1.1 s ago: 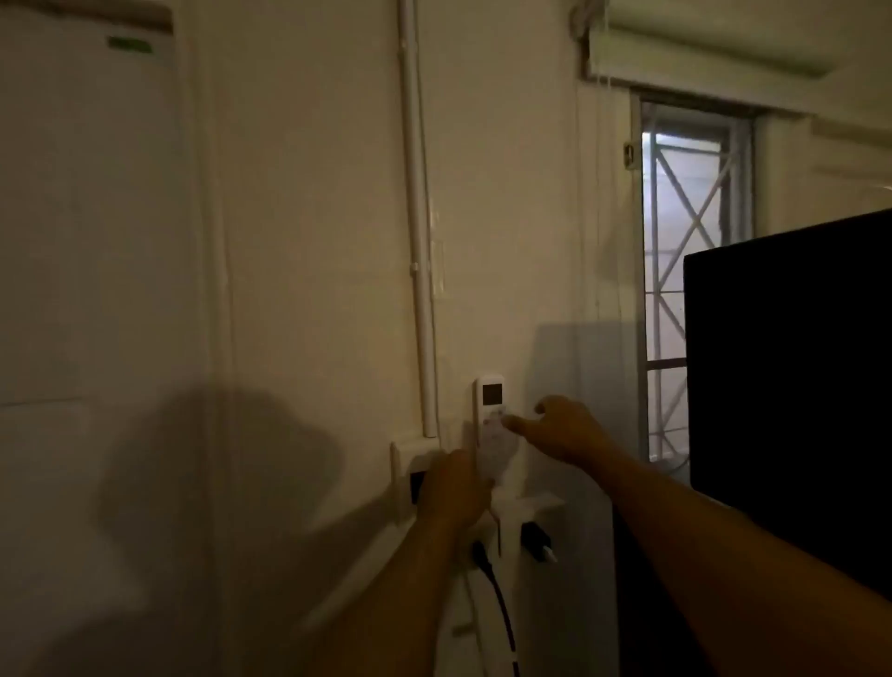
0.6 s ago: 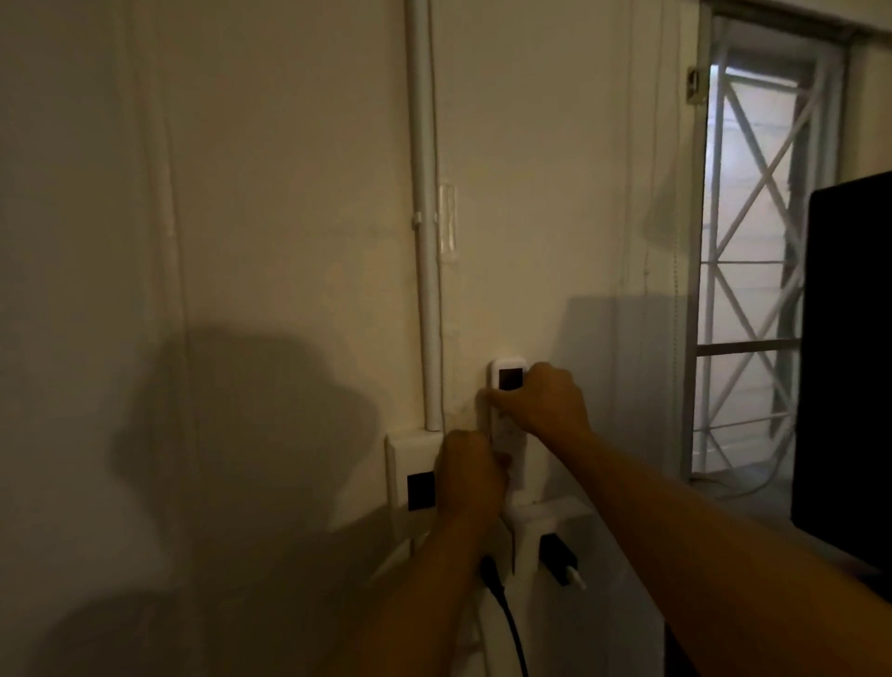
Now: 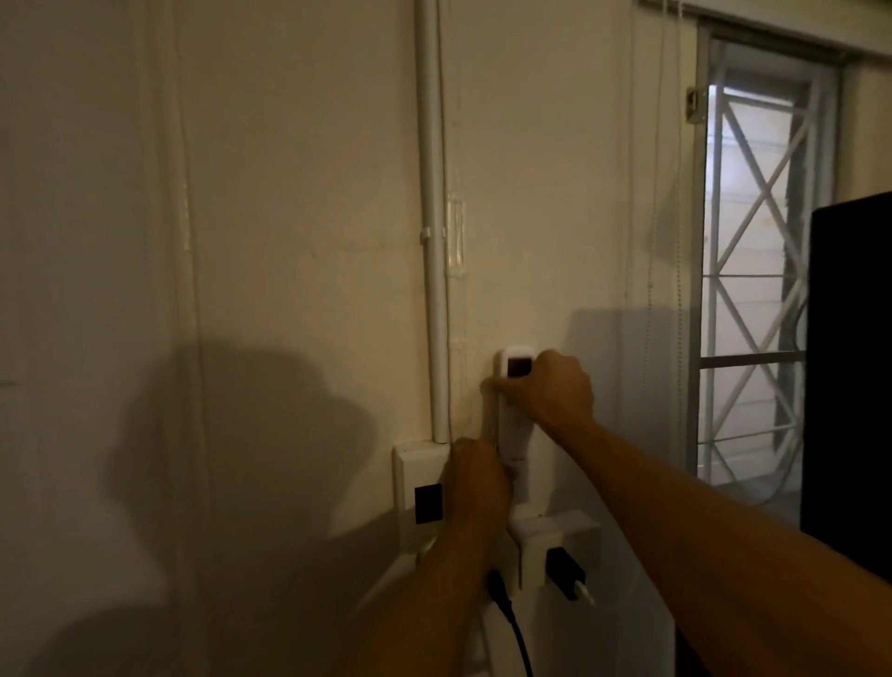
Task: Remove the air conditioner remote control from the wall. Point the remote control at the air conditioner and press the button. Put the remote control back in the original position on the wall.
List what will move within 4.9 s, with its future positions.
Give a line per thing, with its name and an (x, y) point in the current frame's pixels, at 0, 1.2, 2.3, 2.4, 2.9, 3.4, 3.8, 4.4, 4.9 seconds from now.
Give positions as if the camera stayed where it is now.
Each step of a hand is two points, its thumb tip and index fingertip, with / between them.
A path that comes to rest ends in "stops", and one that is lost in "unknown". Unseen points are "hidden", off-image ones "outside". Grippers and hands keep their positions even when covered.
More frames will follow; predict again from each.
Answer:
white air conditioner remote control: (519, 405) (578, 207) outside outside outside outside (647, 91) (515, 338) (518, 395)
left hand: (502, 463)/(494, 472) (586, 229)/(572, 228) outside outside outside outside (649, 123)/(625, 144) (508, 373)/(501, 368) (508, 419)/(506, 411)
right hand: (487, 381)/(528, 376) (603, 226)/(590, 216) outside outside outside outside (615, 46)/(656, 62) (491, 323)/(521, 321) (495, 382)/(523, 380)

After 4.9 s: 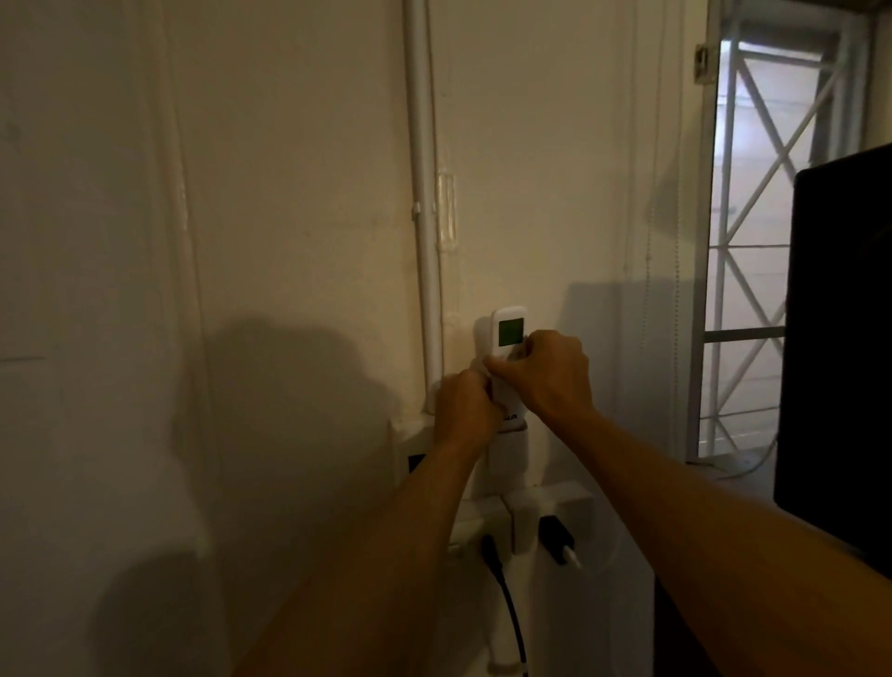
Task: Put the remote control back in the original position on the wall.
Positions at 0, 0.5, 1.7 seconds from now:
white air conditioner remote control: (509, 368) (508, 376) (510, 400)
left hand: (498, 392)/(498, 385) (507, 423)/(496, 424) (505, 422)/(485, 412)
right hand: (485, 356)/(515, 354) (486, 362)/(515, 364) (516, 426)/(531, 398)

